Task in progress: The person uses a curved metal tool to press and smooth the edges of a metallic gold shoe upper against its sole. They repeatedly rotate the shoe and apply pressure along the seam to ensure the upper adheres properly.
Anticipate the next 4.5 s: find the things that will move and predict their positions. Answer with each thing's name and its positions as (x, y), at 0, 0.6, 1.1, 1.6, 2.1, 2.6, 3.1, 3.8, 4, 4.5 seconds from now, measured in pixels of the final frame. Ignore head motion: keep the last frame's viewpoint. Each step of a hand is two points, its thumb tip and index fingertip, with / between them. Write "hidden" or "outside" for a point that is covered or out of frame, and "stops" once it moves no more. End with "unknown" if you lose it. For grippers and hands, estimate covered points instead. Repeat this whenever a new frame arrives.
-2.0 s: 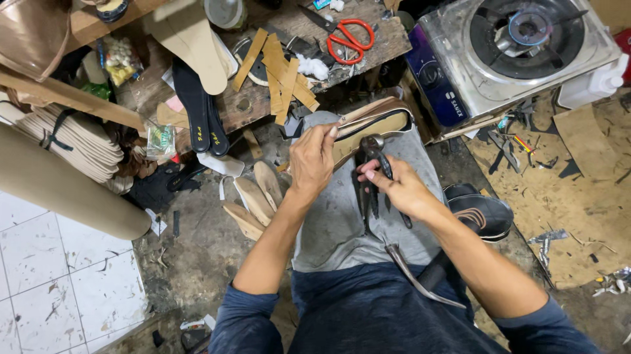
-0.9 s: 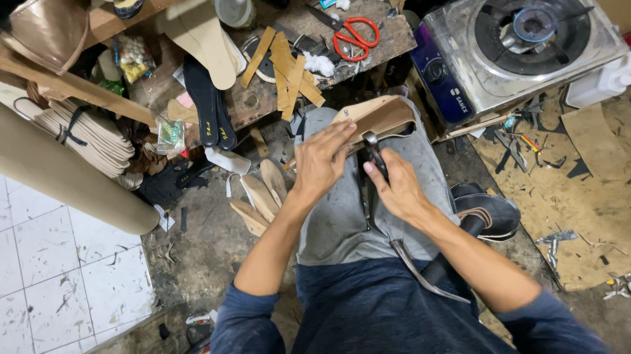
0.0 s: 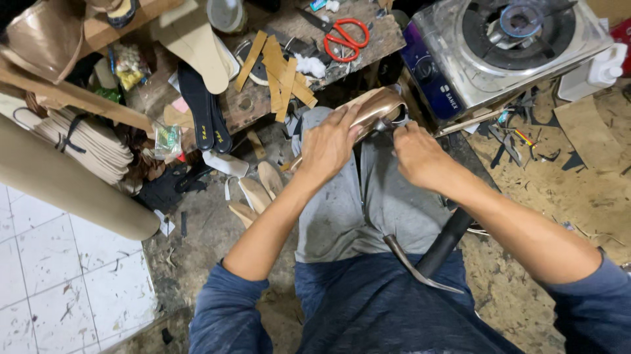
black metal lasting pincers: (392, 132) (392, 128) (388, 169) (365, 173) (355, 174) (349, 168) (353, 163) (357, 162) (354, 164) (372, 259)
left hand: (358, 128)/(355, 102) (375, 113)/(376, 88) (371, 125)/(369, 95) (330, 172)/(335, 136) (329, 170)/(337, 133) (328, 154)/(330, 127) (331, 151)/(333, 123) (335, 149)/(336, 121) (336, 144)/(337, 117) (344, 141)/(334, 117)
right hand: (400, 153)/(401, 141) (404, 151)/(403, 135) (380, 179)/(382, 177) (358, 186)/(361, 181) (353, 184)/(365, 175) (369, 182)/(365, 173) (371, 177)/(369, 167) (366, 177)/(372, 170) (359, 174)/(366, 168) (400, 260)/(388, 234)

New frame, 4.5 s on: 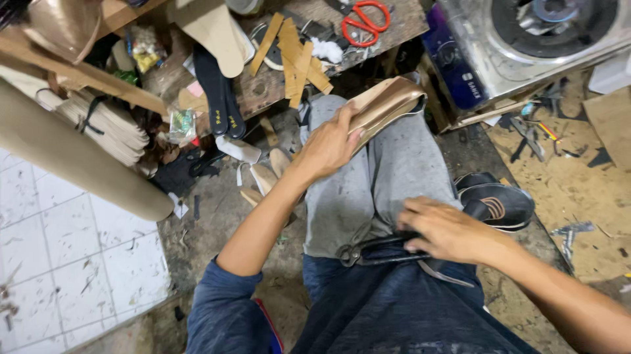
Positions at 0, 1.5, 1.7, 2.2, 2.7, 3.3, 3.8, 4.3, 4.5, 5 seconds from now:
metallic gold shoe on a wooden last: (373, 113) (386, 124) (388, 123) (384, 126) (382, 125) (382, 127) (383, 126) (383, 125) (386, 123) (379, 133)
curved metal cobbler's hammer with black handle: (440, 268) (406, 196) (414, 171) (424, 148) (431, 137) (460, 122) (413, 159) (384, 196) (385, 175) (441, 242)
left hand: (359, 129)/(351, 105) (353, 162)/(353, 130) (355, 160)/(353, 129) (356, 160)/(352, 133) (354, 160)/(350, 134) (353, 161)/(350, 134) (352, 162)/(350, 134) (351, 166)/(350, 135) (352, 164)/(351, 134) (326, 145)/(350, 123)
right hand: (412, 252)/(401, 226) (388, 192)/(397, 176) (395, 177)/(402, 169) (410, 164)/(416, 155) (419, 149)/(425, 145) (432, 137)/(440, 132) (397, 177)/(404, 164) (372, 191)/(381, 177) (375, 181)/(381, 167) (453, 191)/(456, 182)

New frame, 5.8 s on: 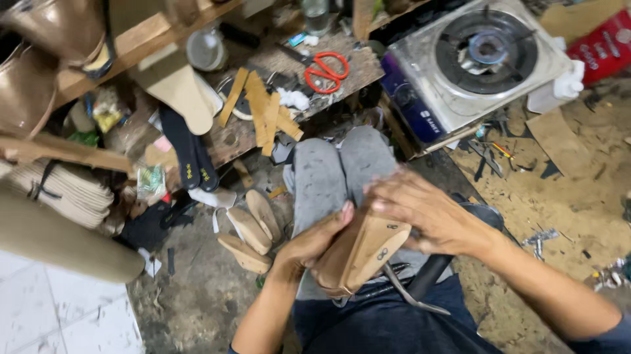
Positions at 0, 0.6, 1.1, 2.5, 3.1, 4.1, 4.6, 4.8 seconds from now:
metallic gold shoe on a wooden last: (363, 248) (520, 69) (537, 40) hidden hidden hidden hidden hidden
metallic gold shoe on a wooden last: hidden hidden hidden (434, 107) (352, 173) (323, 149) (362, 229) (352, 210)
black metal lasting pincers: (373, 289) (373, 289) (373, 289) (373, 289) (373, 289) (344, 284) (409, 218) (400, 205)
left hand: (340, 206)/(363, 215) (341, 193)/(349, 182) (339, 192)/(348, 180) (326, 164)/(332, 152) (316, 175)/(319, 150) (337, 177)/(283, 117) (367, 247)/(326, 205) (366, 239)/(335, 176)
right hand: (394, 243)/(377, 194) (531, 63)/(513, 69) (513, 51)/(548, 35) (440, 149)/(454, 102) (386, 208)/(363, 163) (349, 287)/(339, 267) (379, 245)/(394, 209) (377, 226)/(396, 195)

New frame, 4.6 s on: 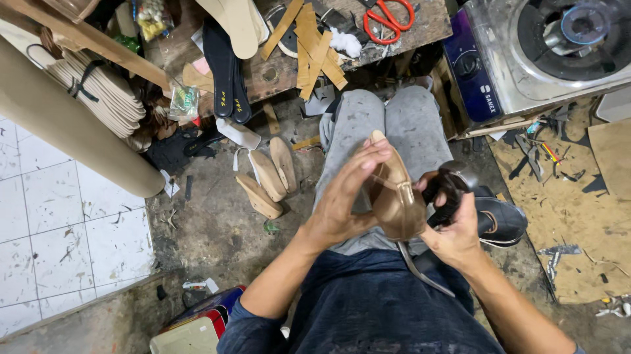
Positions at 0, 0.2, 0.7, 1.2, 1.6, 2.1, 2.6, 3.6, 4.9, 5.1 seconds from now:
metallic gold shoe on a wooden last: (396, 195) (390, 173) (391, 185) (394, 186) (389, 146) (389, 159) (390, 159) (391, 160) (389, 164) (391, 166)
black metal lasting pincers: (449, 195) (443, 179) (432, 199) (433, 185) (433, 142) (430, 138) (424, 129) (419, 129) (427, 131) (424, 135)
left hand: (398, 213)/(374, 156) (398, 206)/(384, 131) (398, 123)/(413, 140) (403, 122)/(414, 145) (402, 73)/(410, 100) (400, 85)/(404, 110) (399, 86)/(403, 110) (400, 86)/(405, 108) (399, 89)/(403, 112) (400, 92)/(404, 115)
right hand: (407, 216)/(434, 183) (411, 197)/(441, 169) (430, 221)/(421, 215) (445, 214)/(440, 194) (416, 157)/(430, 148) (421, 152)/(436, 138) (443, 143)/(445, 132) (441, 149)/(441, 140) (457, 147)/(458, 138) (444, 151)/(448, 147)

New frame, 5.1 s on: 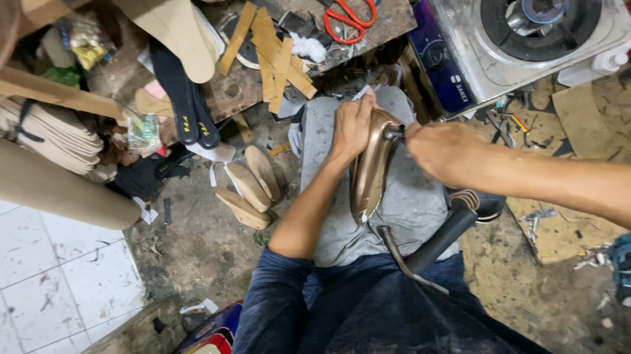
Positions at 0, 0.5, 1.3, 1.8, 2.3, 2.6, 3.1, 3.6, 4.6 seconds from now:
metallic gold shoe on a wooden last: (371, 165) (371, 164) (370, 165) (347, 131) (332, 145) (329, 153) (328, 165) (322, 176) (321, 182)
black metal lasting pincers: (400, 134) (405, 130) (407, 137) (381, 141) (363, 157) (350, 169) (348, 181) (339, 194) (327, 202)
left hand: (369, 90)/(376, 111) (367, 89)/(374, 111) (366, 92)/(378, 114) (317, 71)/(347, 96) (284, 86)/(321, 111) (285, 101)/(312, 126) (274, 118)/(303, 143) (259, 138)/(289, 161) (255, 148)/(284, 171)
right hand: (422, 148)/(425, 142) (418, 151)/(431, 136) (407, 153)/(429, 147) (412, 165)/(412, 155) (374, 175)/(389, 161) (379, 180)/(378, 170) (356, 197)/(370, 183) (340, 211)/(357, 196) (331, 218)/(345, 208)

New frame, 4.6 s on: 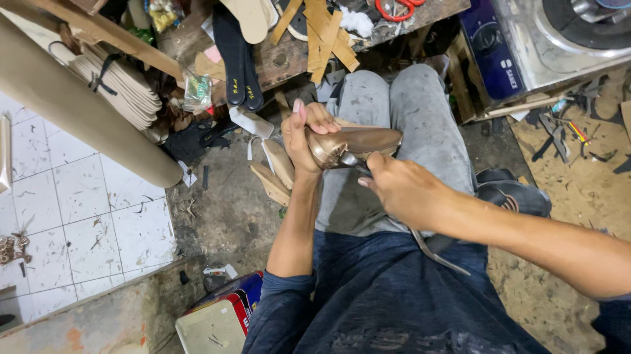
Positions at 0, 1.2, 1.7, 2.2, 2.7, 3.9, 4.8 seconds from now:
metallic gold shoe on a wooden last: (355, 147) (405, 112) (402, 110) (406, 109) (404, 105) (404, 108) (397, 105)
black metal lasting pincers: (359, 165) (385, 225) stops
curved metal cobbler's hammer with black handle: (437, 244) (488, 177) (426, 120) (422, 136) (386, 125) (406, 119) (498, 113)
left hand: (298, 106)/(321, 133) (325, 73)/(342, 87) (324, 76)/(342, 89) (325, 78)/(343, 90) (324, 75)/(343, 84) (323, 73)/(340, 84) (417, 98)/(379, 30)
right hand: (361, 181)/(375, 175) (494, 205)/(495, 193) (396, 139)/(400, 126) (390, 133)/(398, 121) (392, 139)/(404, 118) (394, 136)/(397, 127) (463, 123)/(463, 123)

